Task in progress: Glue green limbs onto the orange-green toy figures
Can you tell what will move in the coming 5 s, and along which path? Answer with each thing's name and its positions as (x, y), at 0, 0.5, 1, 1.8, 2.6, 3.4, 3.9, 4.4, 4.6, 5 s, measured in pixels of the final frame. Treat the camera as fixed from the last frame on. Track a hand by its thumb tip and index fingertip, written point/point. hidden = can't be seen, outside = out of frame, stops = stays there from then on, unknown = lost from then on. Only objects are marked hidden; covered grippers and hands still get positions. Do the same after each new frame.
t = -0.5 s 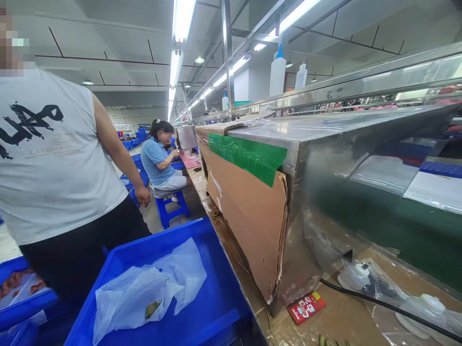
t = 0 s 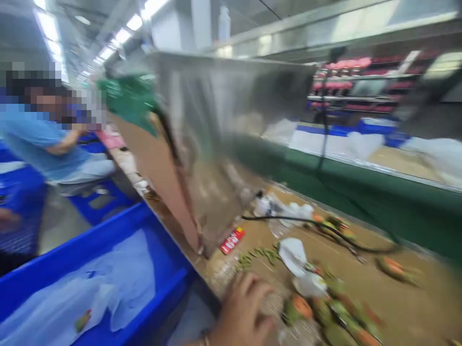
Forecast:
translucent glue bottle with yellow nozzle: (310, 285) (310, 285) (310, 285) (310, 285) (310, 285) (310, 285) (310, 285) (310, 285) (310, 285) (293, 311)
orange-green toy figure: (297, 309) (311, 314) (288, 299) (279, 305) (279, 307) (280, 308) (280, 307) (273, 302) (267, 290) (274, 311)
red super glue packet: hidden outside outside (341, 291) (340, 288) (340, 287) (341, 288) (402, 321) (455, 342) (455, 342)
left hand: (284, 324)/(280, 297) (308, 324)/(320, 314) (283, 307)/(293, 289) (279, 320)/(282, 294) (280, 320)/(283, 295) (281, 322)/(283, 296) (280, 323)/(282, 296) (277, 320)/(277, 293) (271, 303)/(271, 281) (289, 331)/(294, 300)

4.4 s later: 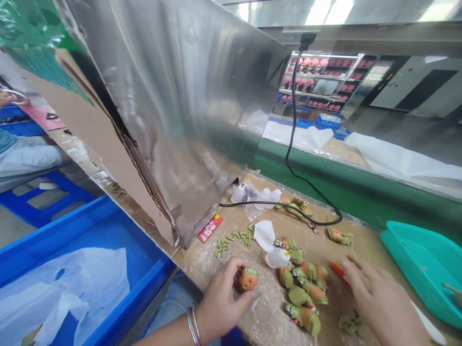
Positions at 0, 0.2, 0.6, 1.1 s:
translucent glue bottle with yellow nozzle: (277, 259) (277, 259) (263, 282) (260, 287)
orange-green toy figure: (247, 279) (241, 269) (247, 286) (249, 291)
red super glue packet: (341, 272) (374, 282) stops
left hand: (250, 293)/(250, 270) (245, 280)/(245, 260) (260, 301)/(264, 273) (268, 304)/(270, 285)
right hand: (340, 260)/(339, 259) (293, 263)/(296, 250) (263, 286)/(264, 272) (313, 300)/(311, 303)

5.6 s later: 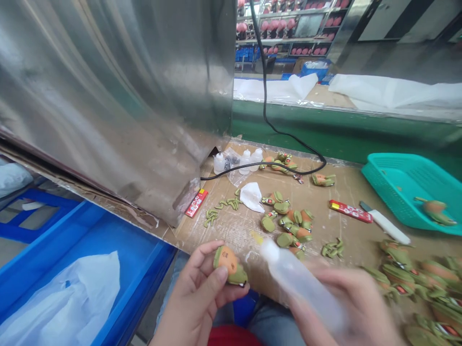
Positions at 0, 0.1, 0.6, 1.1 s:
translucent glue bottle with yellow nozzle: hidden (267, 241) (258, 229) (258, 229)
orange-green toy figure: (230, 265) (233, 268) (234, 267) (240, 277)
left hand: (230, 264)/(225, 245) (234, 266)/(226, 247) (237, 264)/(228, 245) (240, 272)/(234, 253)

